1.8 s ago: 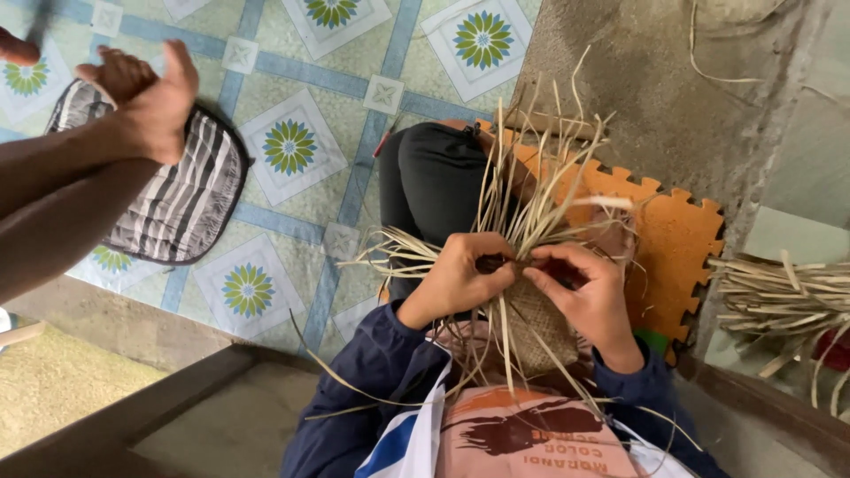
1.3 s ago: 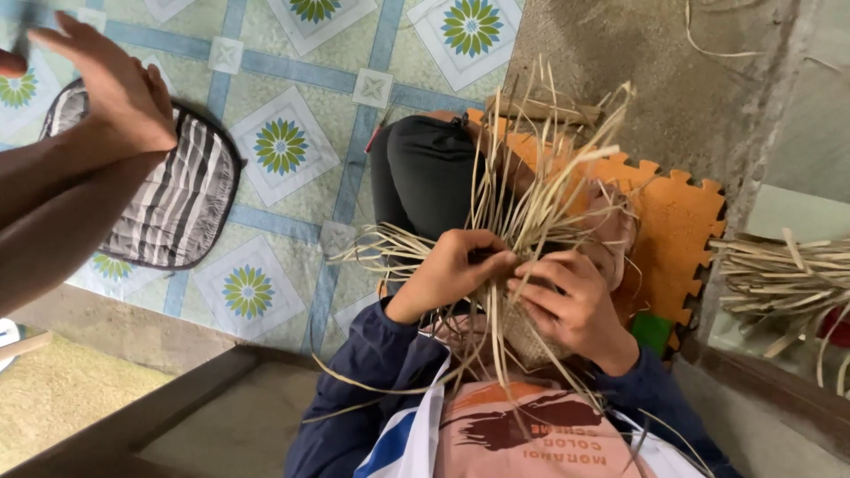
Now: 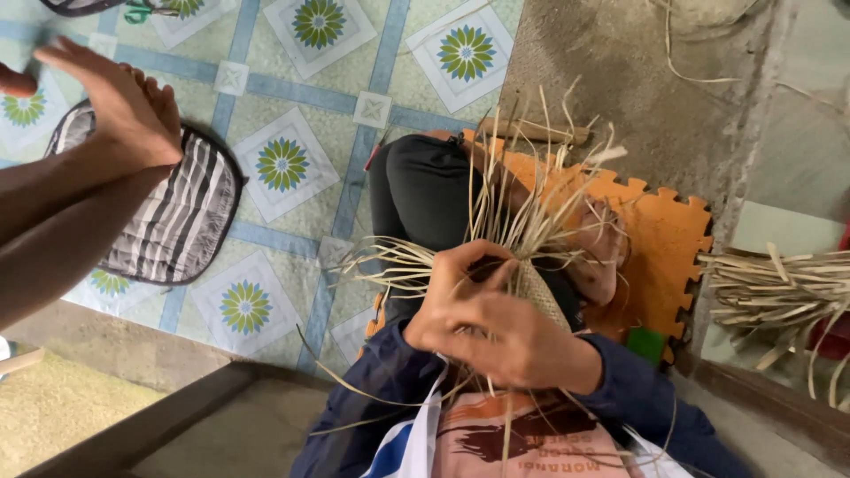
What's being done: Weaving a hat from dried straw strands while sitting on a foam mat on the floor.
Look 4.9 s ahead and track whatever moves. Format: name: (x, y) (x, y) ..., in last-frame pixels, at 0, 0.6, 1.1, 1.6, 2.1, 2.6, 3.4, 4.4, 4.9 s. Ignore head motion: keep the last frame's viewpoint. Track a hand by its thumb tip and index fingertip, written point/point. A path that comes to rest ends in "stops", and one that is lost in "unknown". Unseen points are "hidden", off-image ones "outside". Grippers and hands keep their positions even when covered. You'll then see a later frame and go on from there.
partly woven straw hat: (534, 285) (524, 298) (515, 303) (521, 295) (525, 302) (533, 297) (516, 302) stops
left hand: (513, 269)/(514, 257) (499, 267)/(489, 261) (501, 260)/(481, 254) (504, 260)/(485, 241) (509, 269)/(493, 246) (530, 260)/(508, 235) (514, 270)/(500, 257) (512, 266)/(516, 255) (505, 264)/(509, 255)
right hand: (459, 336)/(439, 327) (511, 261)/(517, 247) (507, 279)/(509, 281) (517, 289)/(506, 265) (513, 246)/(518, 249) (540, 256)/(551, 256) (524, 271)/(527, 260) (519, 259)/(517, 257) (521, 259)/(529, 261)

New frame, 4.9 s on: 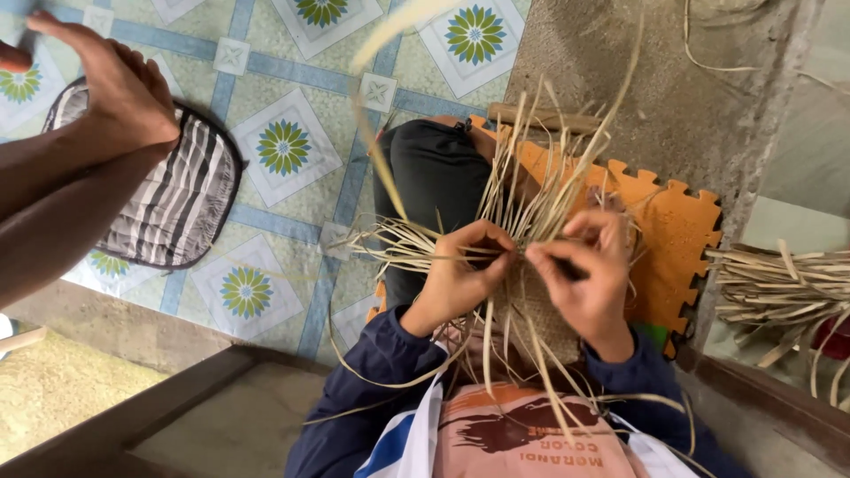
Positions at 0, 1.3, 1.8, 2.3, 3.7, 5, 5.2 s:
left hand: (512, 257)/(516, 248) (517, 270)/(499, 245) (519, 266)/(506, 245) (519, 260)/(503, 240) (521, 262)/(508, 264) (514, 267)/(496, 253) (519, 271)/(502, 253)
right hand: (528, 252)/(536, 255) (538, 243)/(548, 242) (536, 250)/(545, 255) (525, 289)/(527, 287) (532, 246)/(544, 247) (524, 250)/(540, 232) (520, 253)/(535, 236)

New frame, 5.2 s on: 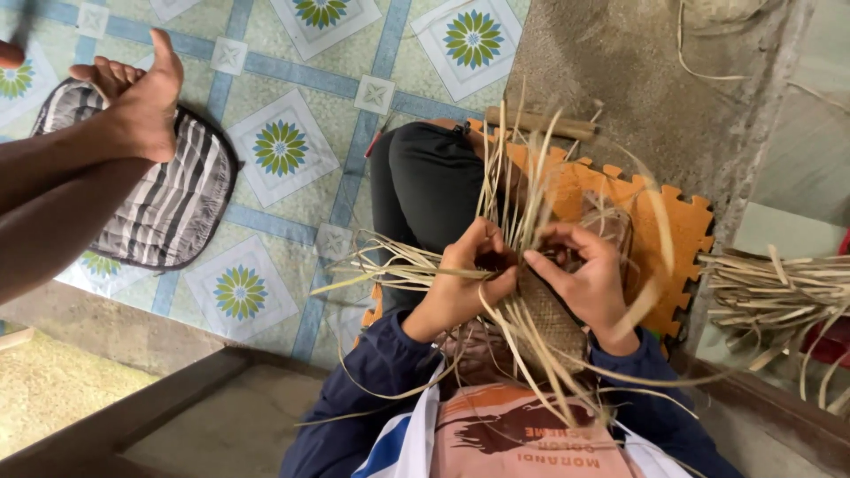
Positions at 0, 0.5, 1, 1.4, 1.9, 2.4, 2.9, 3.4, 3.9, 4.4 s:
partly woven straw hat: (537, 295) (523, 294) (548, 247) (515, 239) (505, 239) (515, 245) (523, 271) (519, 277) (525, 300) (519, 281)
left hand: (520, 271)/(503, 253) (532, 263)/(515, 243) (541, 210)/(522, 181) (523, 239)/(518, 202) (248, 140)/(261, 149) (497, 235)/(496, 212) (505, 236)/(507, 227) (508, 245)/(504, 229) (508, 246)/(495, 249) (496, 248)/(492, 244)
right hand: (521, 253)/(536, 237) (525, 289)/(520, 293) (539, 372)/(488, 360) (483, 289)/(446, 284) (474, 318)/(450, 288) (445, 335)/(451, 300) (522, 225)/(526, 222) (509, 219)/(524, 219) (445, 232)/(435, 216) (499, 241)/(502, 231)

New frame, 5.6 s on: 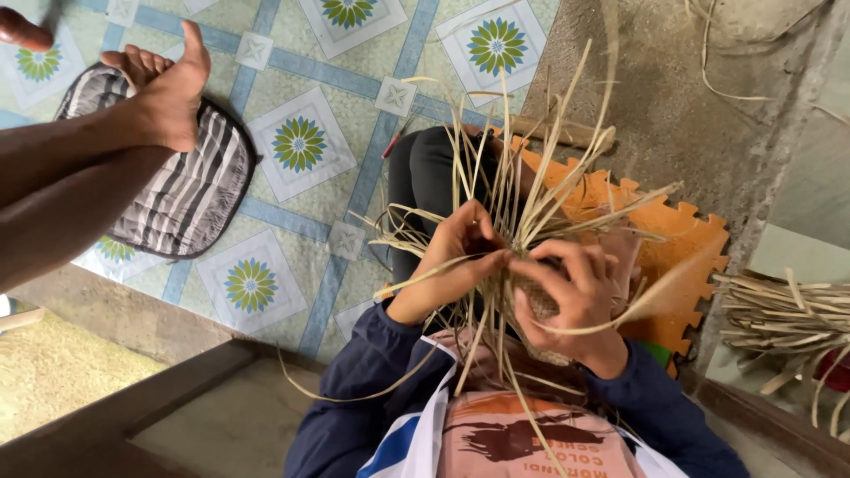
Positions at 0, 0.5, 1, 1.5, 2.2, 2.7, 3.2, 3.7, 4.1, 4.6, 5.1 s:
partly woven straw hat: (529, 289) (525, 298) (537, 293) (547, 288) (524, 289) (537, 301) (533, 290) (535, 306) (526, 303) stops
left hand: (510, 253)/(492, 240) (510, 256)/(490, 226) (518, 263)/(504, 232) (546, 258)/(535, 231) (523, 257)/(506, 231) (529, 267)/(535, 254) (528, 247)/(531, 238) (546, 274)/(554, 267) (534, 266)/(532, 253) (516, 265)/(507, 254) (513, 268)/(499, 241)
right hand: (519, 282)/(516, 263) (515, 266)/(517, 259) (541, 212)/(544, 224) (558, 276)/(561, 277) (535, 294)/(542, 267) (563, 265)/(571, 267) (541, 276)/(548, 275) (562, 278)/(573, 273) (534, 290)/(525, 285) (510, 301)/(508, 302) (500, 300)/(512, 272)

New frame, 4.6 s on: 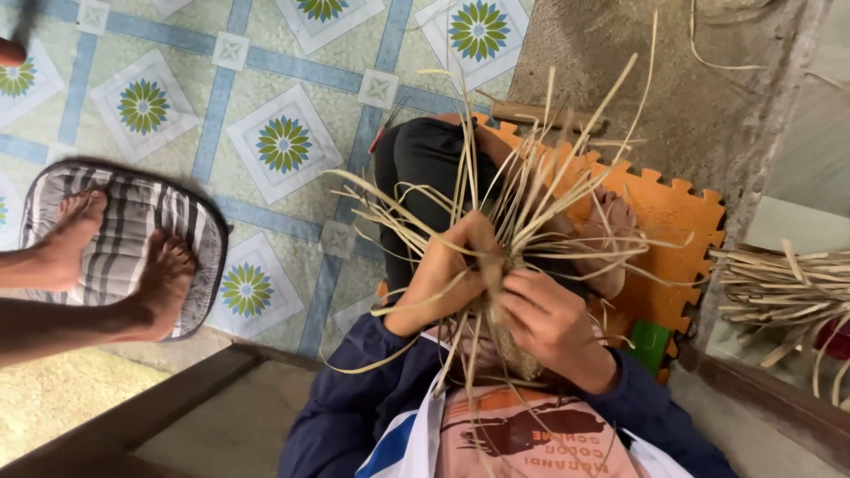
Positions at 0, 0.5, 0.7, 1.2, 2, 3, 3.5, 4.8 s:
partly woven straw hat: (502, 299) (508, 297) (499, 300) (511, 296) (512, 282) (516, 296) (517, 299) (510, 293)
left hand: (501, 261)/(492, 250) (499, 263)/(483, 237) (503, 262)/(486, 234) (502, 261)/(489, 240) (508, 264)/(494, 259) (500, 265)/(511, 255) (498, 266)/(507, 261) (510, 265)/(497, 254)
right hand: (497, 298)/(495, 298) (488, 296)/(497, 269) (498, 277)/(497, 271) (548, 244)/(527, 251) (503, 326)/(495, 306) (515, 271)/(520, 262) (524, 236)/(537, 245) (502, 305)/(503, 291)

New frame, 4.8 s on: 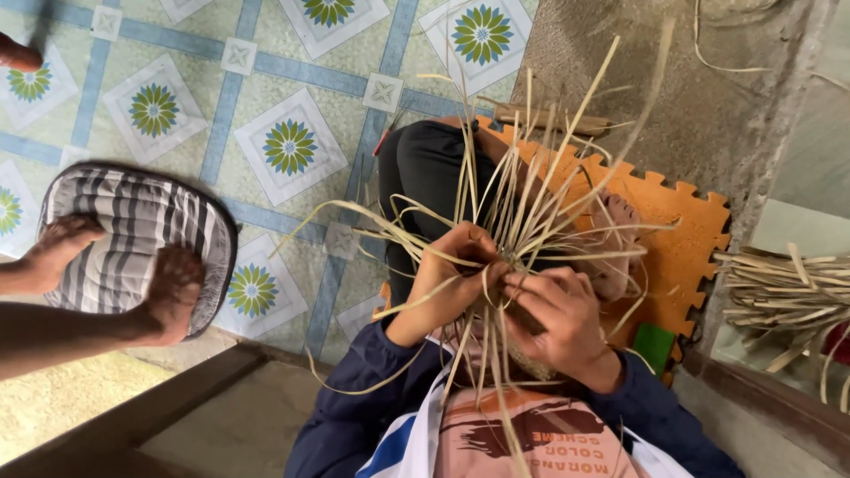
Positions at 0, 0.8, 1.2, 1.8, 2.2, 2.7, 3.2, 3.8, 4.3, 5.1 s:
partly woven straw hat: (511, 295) (529, 253) (494, 255) (494, 277) (487, 288) (503, 291) stops
left hand: (511, 267)/(498, 255) (526, 213)/(499, 194) (475, 217)/(449, 201) (471, 242)/(455, 225) (469, 249)/(454, 232) (484, 254)/(465, 242) (486, 258)/(476, 249) (482, 254)/(499, 242) (486, 257)/(500, 244) (492, 262)/(493, 256)
right hand: (503, 307)/(504, 292) (485, 347)/(439, 324) (506, 349)/(486, 337) (488, 308)/(484, 246) (477, 267)/(475, 259) (488, 240)/(493, 242) (512, 265)/(513, 261) (519, 262)/(516, 249) (510, 255)/(515, 246) (498, 246)/(504, 247)

